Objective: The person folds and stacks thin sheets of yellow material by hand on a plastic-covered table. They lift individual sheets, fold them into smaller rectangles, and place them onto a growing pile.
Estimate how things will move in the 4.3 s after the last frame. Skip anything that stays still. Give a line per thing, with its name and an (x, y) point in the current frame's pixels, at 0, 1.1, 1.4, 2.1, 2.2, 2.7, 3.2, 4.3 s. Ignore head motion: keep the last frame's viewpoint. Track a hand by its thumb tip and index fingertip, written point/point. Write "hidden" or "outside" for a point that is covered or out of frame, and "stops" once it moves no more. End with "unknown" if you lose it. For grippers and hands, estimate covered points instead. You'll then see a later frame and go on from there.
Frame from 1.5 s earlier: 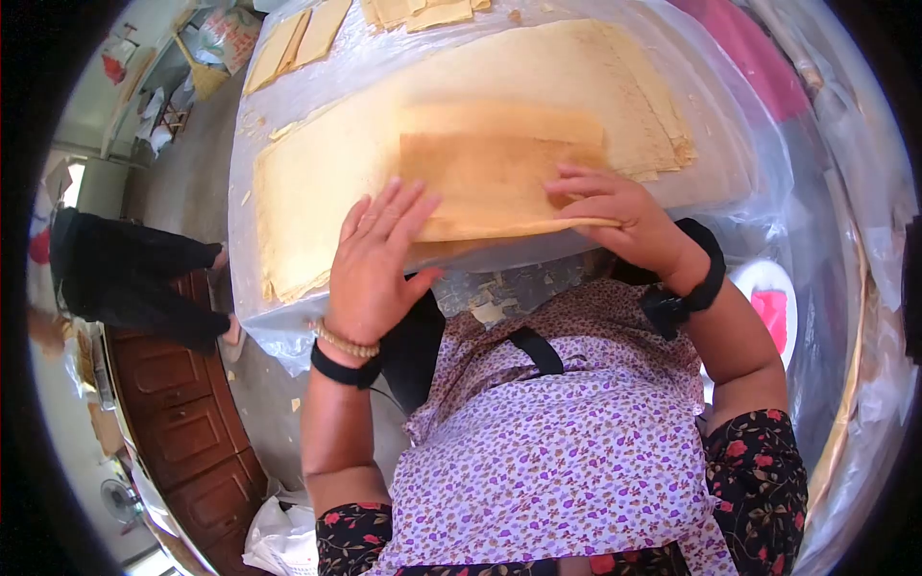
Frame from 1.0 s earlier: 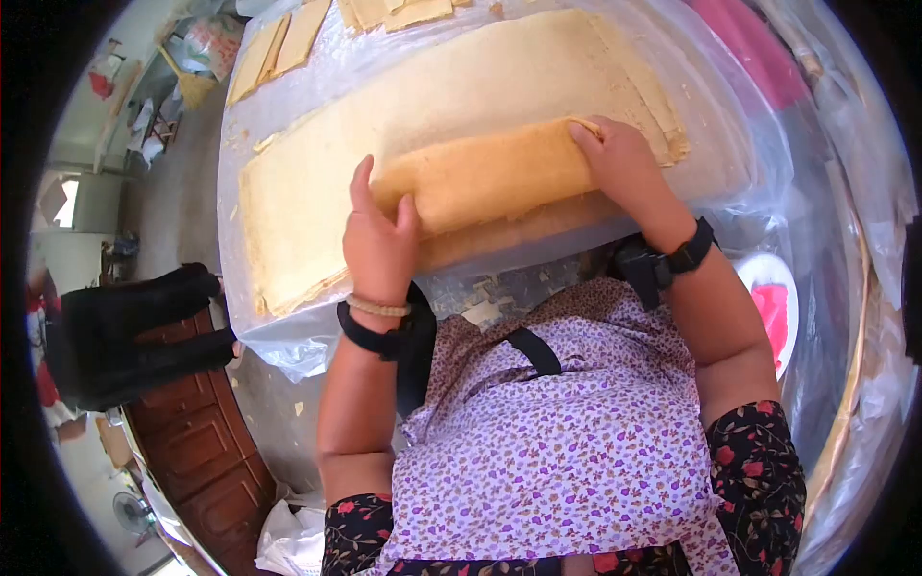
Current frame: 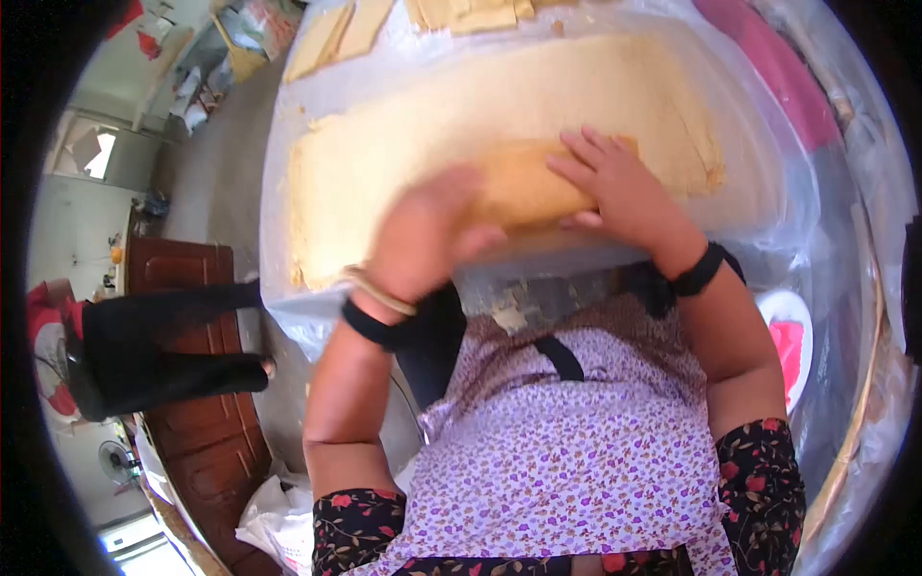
thin yellow sheet: (468, 115) (468, 115) (588, 126) (565, 120) (566, 121) (526, 123) (560, 102) (513, 93)
left hand: (484, 220)/(476, 179) (629, 202)/(643, 170) (682, 194)/(684, 172) (698, 184)/(692, 170) (700, 183)/(696, 173) (666, 124)/(664, 132) (635, 115)/(639, 118) (557, 53)/(551, 60)
right hand: (573, 212)/(556, 157) (728, 153)/(721, 145) (734, 160)/(719, 153) (732, 160)/(712, 154) (732, 159)/(711, 151) (710, 159)/(703, 150) (678, 155)/(676, 146) (655, 149)/(645, 125)

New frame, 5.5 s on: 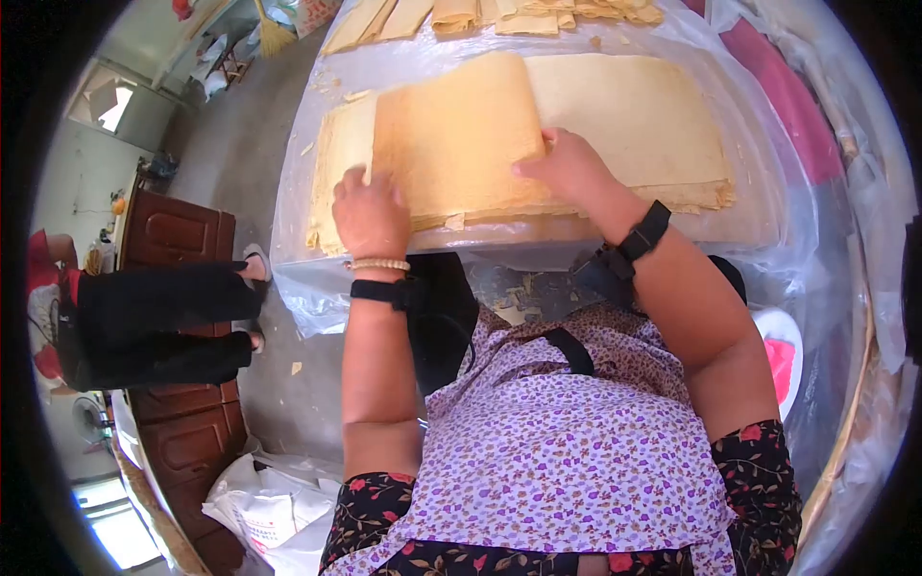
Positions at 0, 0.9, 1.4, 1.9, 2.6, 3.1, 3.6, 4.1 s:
thin yellow sheet: (454, 140) (445, 126) (335, 148) (262, 177) (193, 267) (511, 133) (549, 142) (549, 154)
left hand: (401, 185)/(385, 161) (471, 169)/(463, 159) (249, 171)/(259, 168) (164, 219)/(173, 213) (129, 267)/(146, 274) (550, 202)/(543, 195) (478, 170)/(448, 165) (501, 200)/(486, 172)
right hand: (512, 166)/(530, 149) (508, 148)/(506, 122) (504, 152)/(502, 117) (504, 150)/(501, 116) (504, 148)/(502, 116) (624, 148)/(589, 148) (629, 120)/(630, 111) (629, 127)/(634, 128)

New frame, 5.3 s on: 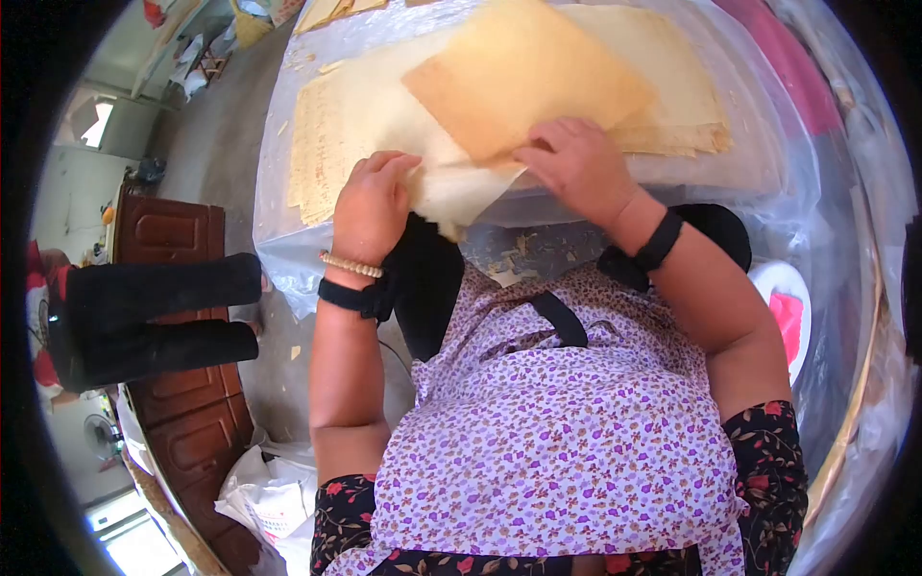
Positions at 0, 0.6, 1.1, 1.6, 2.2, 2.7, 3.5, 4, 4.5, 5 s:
thin yellow sheet: (511, 98) (546, 90) (580, 103) (580, 93) (574, 87) (557, 89) (594, 111) (578, 99) (580, 95) outside
left hand: (400, 190)/(416, 163) (465, 197)/(491, 158) (478, 192)/(510, 148) (487, 126)/(481, 117) (491, 99)/(474, 99) (486, 105)/(472, 107) (510, 135)/(509, 126) (504, 88)/(479, 100) (539, 125)/(545, 95) (557, 166)/(578, 133)
right hand: (540, 166)/(530, 156) (607, 177)/(587, 147) (674, 174)/(656, 163) (676, 112)/(669, 130) (667, 71)/(678, 64) (636, 113)/(640, 69) (682, 122)/(675, 124) (643, 84)/(659, 60) (631, 131)/(618, 88) outside

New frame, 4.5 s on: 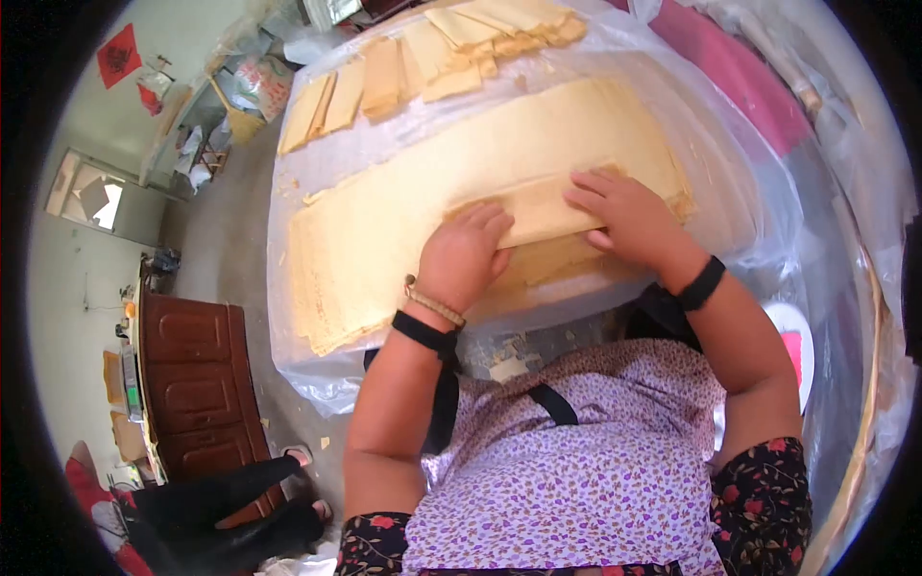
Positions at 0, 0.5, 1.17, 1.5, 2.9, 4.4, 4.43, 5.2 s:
thin yellow sheet: (536, 210) (413, 73) hidden hidden hidden hidden hidden hidden
thin yellow sheet: hidden (442, 227) (442, 227) (442, 227) (413, 239) (442, 157) (461, 144) (580, 165)
left hand: (505, 248)/(506, 220) (516, 296)/(526, 270) (520, 267)/(520, 259) (313, 302)/(313, 294) (302, 320)/(307, 315) (345, 293)/(338, 282) (344, 292)/(337, 281) (517, 198)/(472, 190)
right hand: (587, 229)/(570, 193) (478, 80)/(476, 65) (594, 219)/(581, 179) (605, 243)/(600, 211) (378, 326)/(369, 320) (404, 138)/(415, 129) (435, 124)/(442, 119) (668, 166)/(700, 141)

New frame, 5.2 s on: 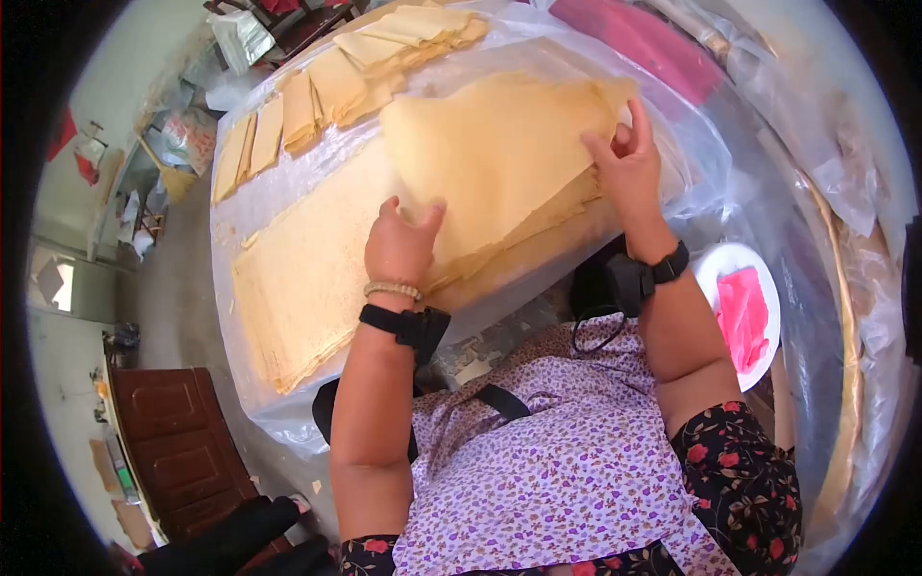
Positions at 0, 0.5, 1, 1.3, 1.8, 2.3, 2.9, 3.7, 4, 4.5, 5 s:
thin yellow sheet: (497, 158) (494, 148) (500, 140) (490, 115) (522, 124) (512, 154) (514, 146) (444, 193) (470, 178) (472, 167) (456, 162)
left hand: (435, 205)/(392, 206) (419, 201)/(425, 214) (407, 169)/(424, 173) (420, 171)/(425, 169) (461, 184)/(454, 166) (416, 206)/(413, 205) (592, 175)/(578, 159) (301, 254)/(286, 234) (582, 172)/(574, 158) (583, 161)/(573, 159) (548, 136)/(541, 138)
right hand: (585, 139)/(615, 108) (521, 239)/(518, 179) (500, 145)/(503, 152) (541, 82)/(541, 101) (548, 135)/(552, 138) (511, 229)/(498, 217) (656, 137)/(646, 128) (593, 176)/(599, 143) (600, 167)/(603, 143) (597, 157)/(602, 149) (594, 152)/(600, 150)

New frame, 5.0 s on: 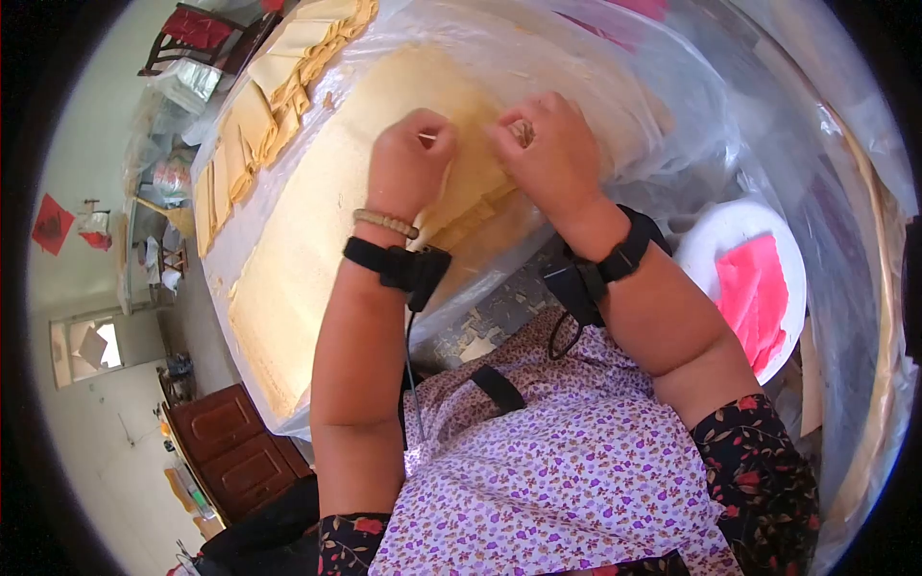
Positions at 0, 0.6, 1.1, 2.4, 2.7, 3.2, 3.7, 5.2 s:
thin yellow sheet: (346, 194) (385, 159) (360, 151) (251, 197) (266, 204) (309, 204) (327, 204) (290, 224)
left hand: (439, 125)/(435, 128) (363, 122)/(371, 123) (308, 129)/(317, 136) (165, 239)/(170, 227) (183, 242)/(197, 225) (384, 186)/(384, 158) (431, 188)/(426, 163) (403, 116)/(392, 128)
right hand: (497, 130)/(507, 123) (471, 159)/(466, 158) (464, 168)/(463, 161) (391, 119)/(396, 80) (382, 166)/(384, 144) (444, 75)/(409, 87) (447, 99)/(453, 108) (327, 92)/(349, 72)

